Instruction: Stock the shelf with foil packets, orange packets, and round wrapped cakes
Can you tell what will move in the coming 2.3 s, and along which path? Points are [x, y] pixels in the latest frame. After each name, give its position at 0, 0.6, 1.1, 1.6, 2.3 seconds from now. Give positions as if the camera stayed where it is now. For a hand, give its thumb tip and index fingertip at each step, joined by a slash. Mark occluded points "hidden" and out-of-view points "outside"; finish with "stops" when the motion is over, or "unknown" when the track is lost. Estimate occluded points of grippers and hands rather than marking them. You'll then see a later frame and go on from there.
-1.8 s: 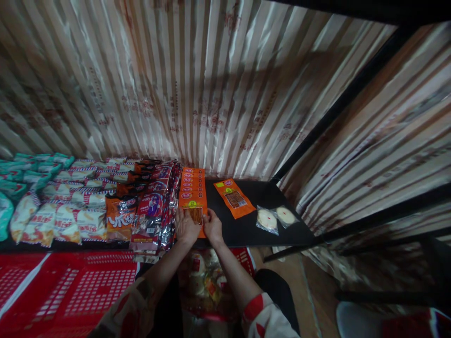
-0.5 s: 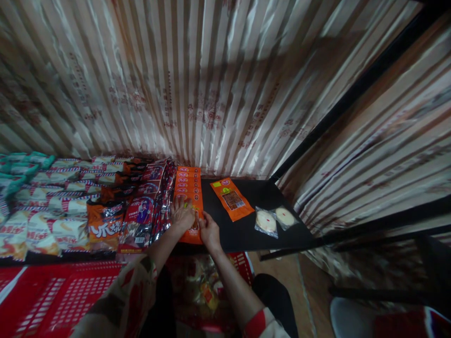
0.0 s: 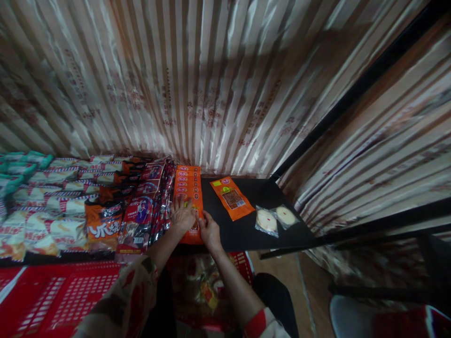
right hand: [201, 218]/[202, 211] [202, 219]/[200, 212] [198, 207]/[197, 195] stops

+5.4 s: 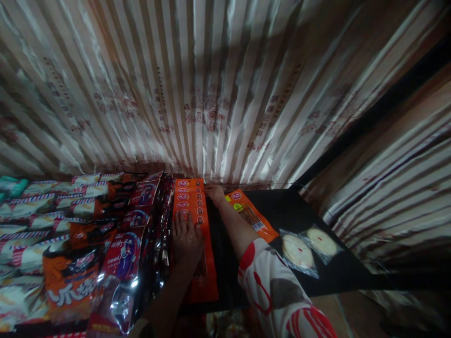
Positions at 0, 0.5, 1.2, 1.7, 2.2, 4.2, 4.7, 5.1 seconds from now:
left hand: [196, 226]/[189, 213] [196, 226]/[189, 213] [196, 225]/[189, 213] [196, 226]/[189, 213] [195, 224]/[187, 212] outside outside outside

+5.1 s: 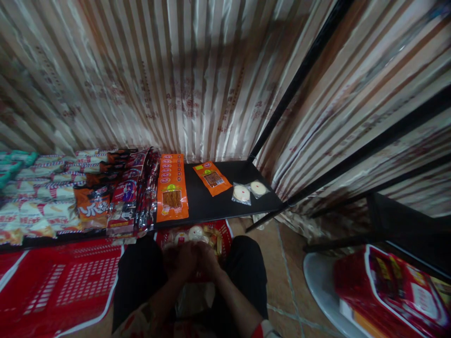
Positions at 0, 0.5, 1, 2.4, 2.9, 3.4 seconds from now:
orange snack packet: [212, 178] [212, 178] [213, 178] [210, 208] [199, 216] [194, 231]
left hand: [192, 248]/[195, 246] [211, 213]/[215, 201] [216, 199]/[214, 189] [211, 220]/[211, 215] [201, 223]/[205, 223] unknown
right hand: [196, 249]/[193, 250] [218, 198]/[215, 192] [220, 183]/[222, 175] [213, 228]/[210, 215] [200, 245]/[196, 225] [210, 237]/[210, 231]

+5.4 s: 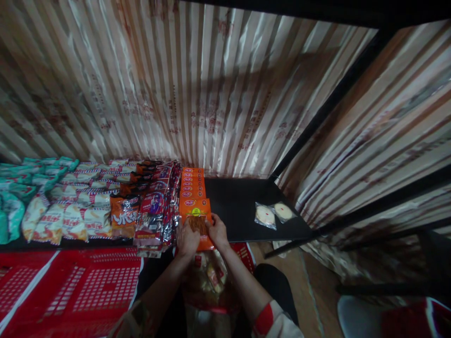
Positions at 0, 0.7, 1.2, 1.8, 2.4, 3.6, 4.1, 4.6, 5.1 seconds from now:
left hand: [194, 229]/[188, 218] [195, 237]/[189, 227] [199, 225]/[196, 214] [195, 214]/[194, 204] [196, 215]/[194, 205] stops
right hand: [207, 221]/[207, 215] [204, 218]/[207, 208] [204, 217]/[206, 207] [204, 217]/[206, 208] [204, 219]/[207, 210] [204, 210]/[204, 203] [205, 211]/[204, 202] [205, 210]/[205, 203] [209, 201]/[207, 197]

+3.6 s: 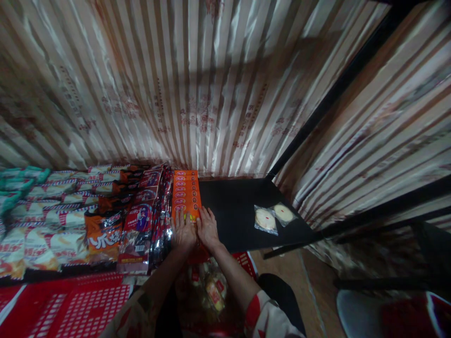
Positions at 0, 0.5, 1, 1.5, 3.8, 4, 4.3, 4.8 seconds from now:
right hand: [200, 219]/[199, 209] [200, 219]/[199, 209] [200, 218]/[200, 209] [205, 208]/[202, 203] unknown

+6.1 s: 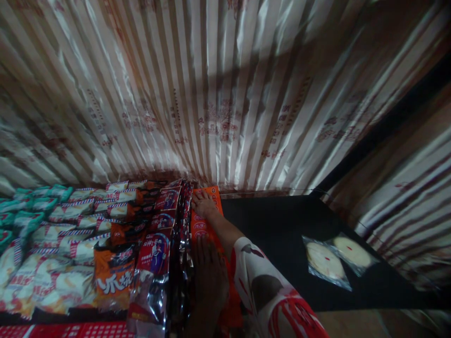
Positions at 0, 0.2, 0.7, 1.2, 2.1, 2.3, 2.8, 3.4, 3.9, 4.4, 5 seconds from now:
left hand: [217, 259]/[212, 241] [218, 259]/[212, 241] [218, 257]/[214, 244] [216, 258]/[211, 241] [228, 297]/[225, 272] [226, 292]/[222, 268] [221, 266]/[216, 248] [224, 268]/[218, 247] stops
right hand: [192, 203]/[192, 196] [191, 203]/[192, 194] [214, 202]/[212, 195] [251, 242]/[245, 233] [248, 286]/[236, 269] [238, 271]/[229, 254] [231, 249]/[223, 235] [230, 234]/[224, 226] [228, 230]/[222, 223] [224, 217]/[220, 212] [221, 209]/[219, 205]

